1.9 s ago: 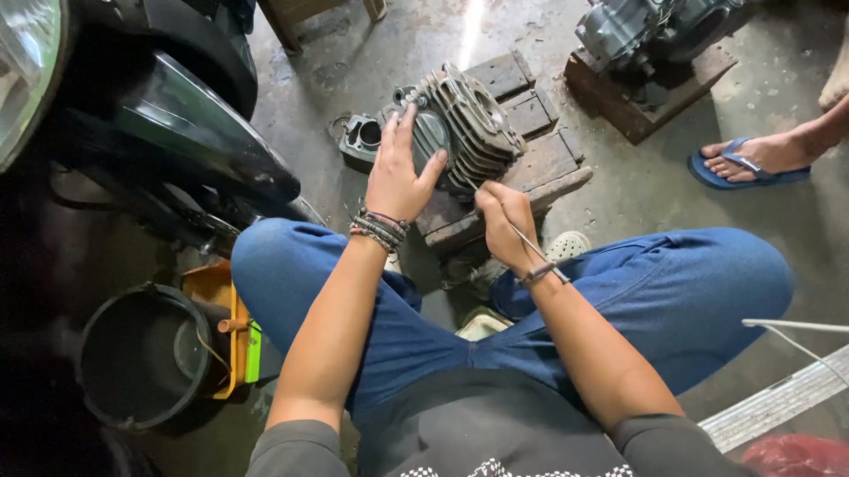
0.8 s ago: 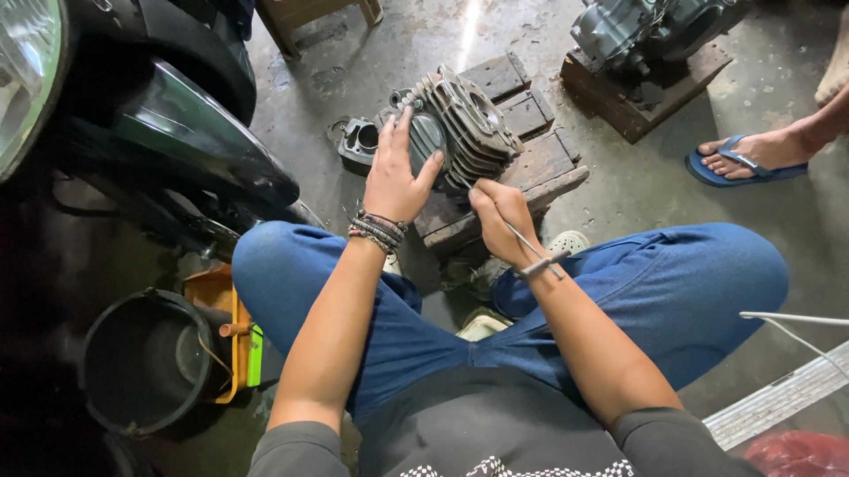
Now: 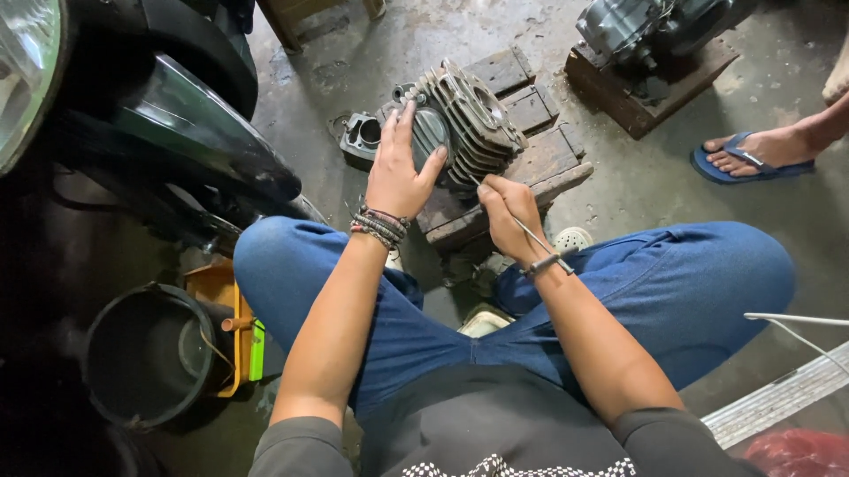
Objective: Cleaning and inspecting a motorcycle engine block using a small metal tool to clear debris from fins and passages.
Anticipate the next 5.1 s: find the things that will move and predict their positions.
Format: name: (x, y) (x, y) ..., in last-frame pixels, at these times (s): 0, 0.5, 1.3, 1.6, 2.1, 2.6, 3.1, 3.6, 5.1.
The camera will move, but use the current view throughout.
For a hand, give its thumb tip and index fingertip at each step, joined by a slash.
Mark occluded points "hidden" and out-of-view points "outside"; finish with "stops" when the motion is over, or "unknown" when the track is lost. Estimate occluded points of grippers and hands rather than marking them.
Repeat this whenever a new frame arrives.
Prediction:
metal T-handle tool: (528, 232) (519, 232) (518, 233) (514, 237) (514, 240) (522, 240) (531, 236) (508, 242) (531, 232)
right hand: (485, 185)/(484, 209) (478, 190)/(481, 216) (483, 187)/(483, 212) (474, 201)/(477, 225) (479, 195)/(479, 220) (494, 197)/(491, 221) (502, 193)/(494, 220) (496, 199)/(496, 201) (497, 193)/(481, 204)

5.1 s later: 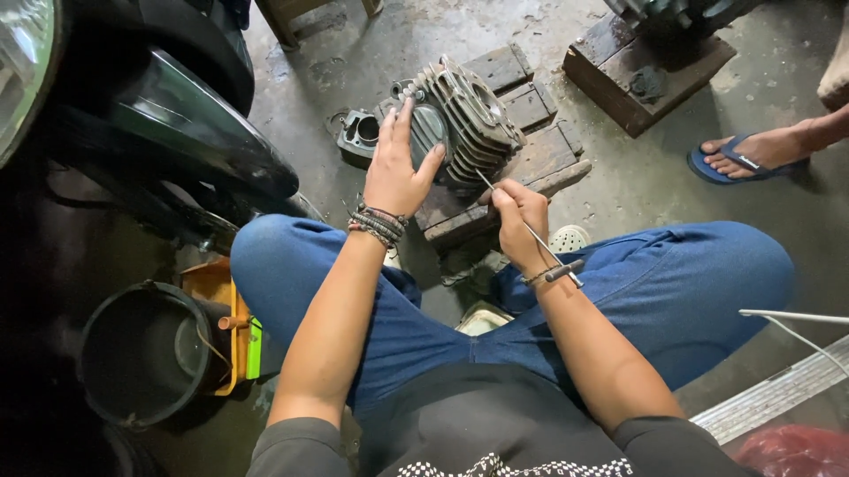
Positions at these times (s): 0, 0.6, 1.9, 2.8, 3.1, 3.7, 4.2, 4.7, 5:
metal T-handle tool: (531, 231) (537, 240) (572, 234) (601, 229) (617, 228) (556, 211) (551, 211) (547, 223) (546, 222)
left hand: (443, 149)/(409, 96) (439, 146)/(409, 98) (533, 229)/(546, 188) (515, 225)/(509, 209) (517, 225)/(510, 211) (408, 120)/(402, 98) (465, 136)/(437, 87) (451, 127)/(427, 87) (450, 126)/(425, 87)
right hand: (497, 191)/(482, 202) (501, 201)/(487, 206) (556, 196)/(558, 201) (571, 199)/(556, 211) (586, 197)/(569, 214) (513, 172)/(499, 191) (520, 168)/(507, 186) (512, 176)/(496, 189) (515, 178)/(499, 190)

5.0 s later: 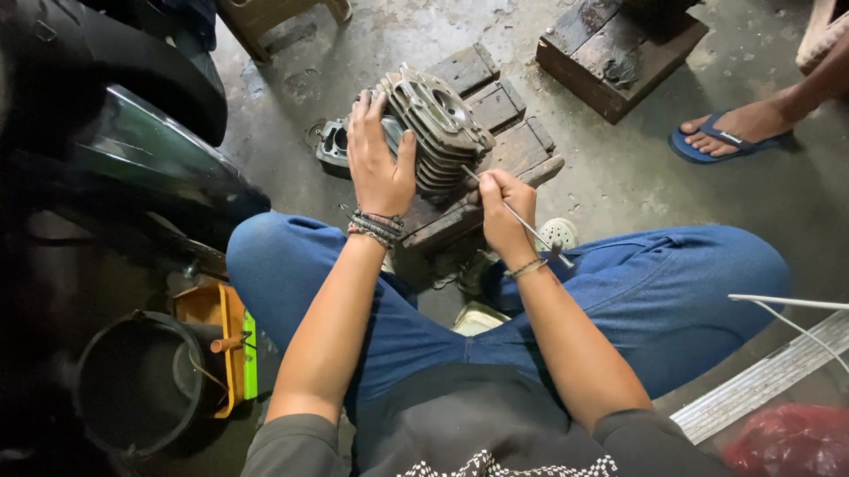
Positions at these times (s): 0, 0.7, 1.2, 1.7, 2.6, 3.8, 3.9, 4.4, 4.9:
metal T-handle tool: (520, 219) (518, 219) (512, 219) (509, 224) (506, 221) (498, 224) (489, 226) (507, 220) (507, 221)
right hand: (486, 177)/(471, 190) (485, 179)/(469, 196) (478, 175)/(466, 195) (471, 177)/(460, 198) (475, 176)/(463, 184) (466, 176)/(461, 197) (457, 177)/(455, 192) (470, 173)/(465, 190) (478, 178)/(476, 192)

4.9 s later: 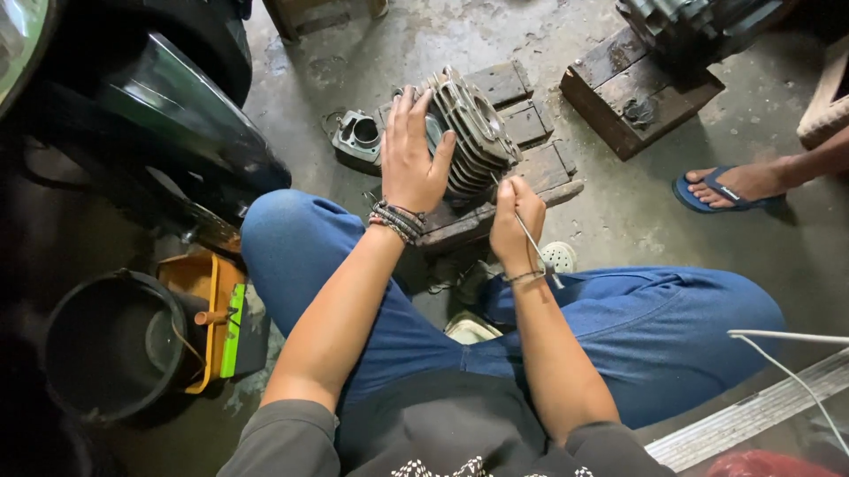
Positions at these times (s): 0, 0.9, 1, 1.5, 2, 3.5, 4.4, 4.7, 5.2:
right hand: (506, 186)/(500, 200) (509, 187)/(504, 215) (501, 189)/(489, 216) (507, 183)/(496, 208) (503, 180)/(493, 202) (508, 190)/(499, 213) (507, 198)/(498, 213) (507, 198)/(500, 210) (496, 198)/(490, 213)

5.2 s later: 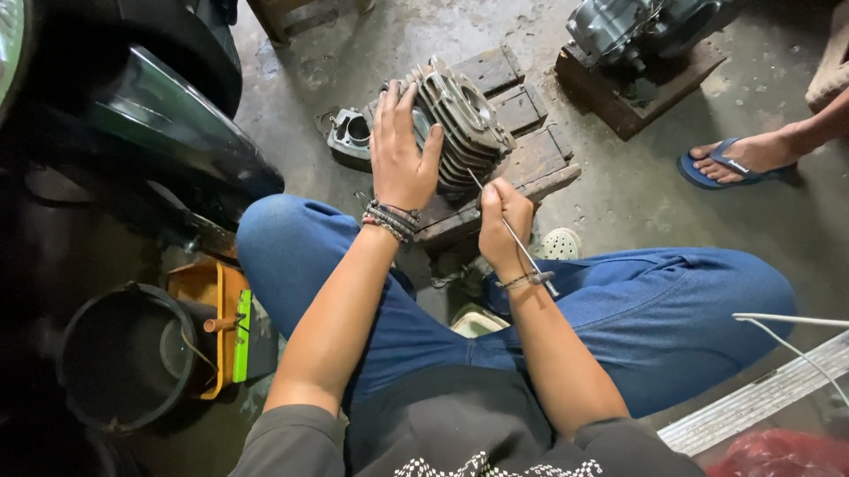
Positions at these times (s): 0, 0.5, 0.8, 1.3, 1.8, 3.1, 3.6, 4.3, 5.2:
right hand: (490, 191)/(485, 207) (483, 187)/(475, 206) (480, 186)/(475, 206) (480, 178)/(475, 205) (485, 172)/(479, 198) (486, 178)/(481, 205) (483, 180)/(477, 207) (484, 186)/(478, 205) (483, 194)/(477, 211)

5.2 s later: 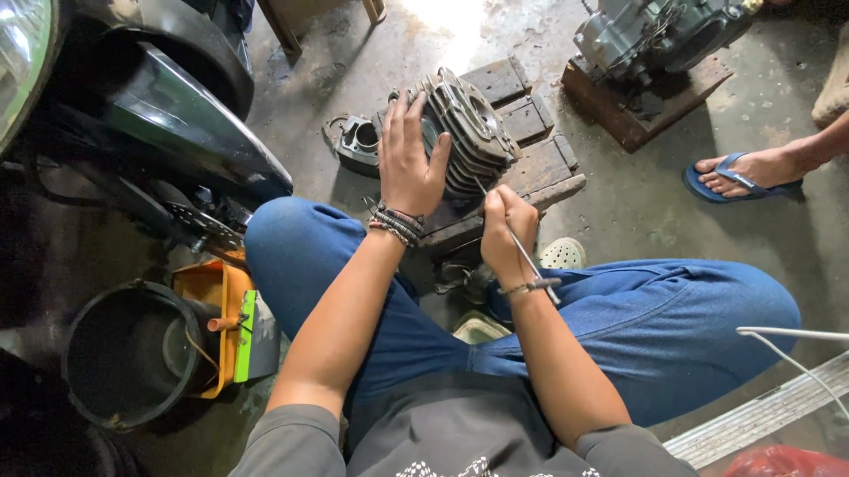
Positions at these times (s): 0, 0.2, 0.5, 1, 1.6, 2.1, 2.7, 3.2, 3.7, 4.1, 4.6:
left hand: (449, 134)/(422, 94) (450, 135)/(423, 96) (450, 133)/(423, 94) (449, 134)/(424, 94) (451, 134)/(426, 91) (452, 133)/(427, 91) (449, 133)/(426, 92) (453, 132)/(427, 89) (416, 115)/(413, 88) (416, 122)/(398, 98) (420, 122)/(399, 97)
right hand: (494, 197)/(487, 214) (501, 193)/(494, 208) (501, 191)/(494, 207) (497, 190)/(493, 210) (493, 180)/(489, 205) (483, 182)/(479, 204) (474, 184)/(473, 212) (487, 191)/(481, 212) (491, 196)/(486, 220) (479, 188)/(473, 211) (486, 196)/(480, 224)

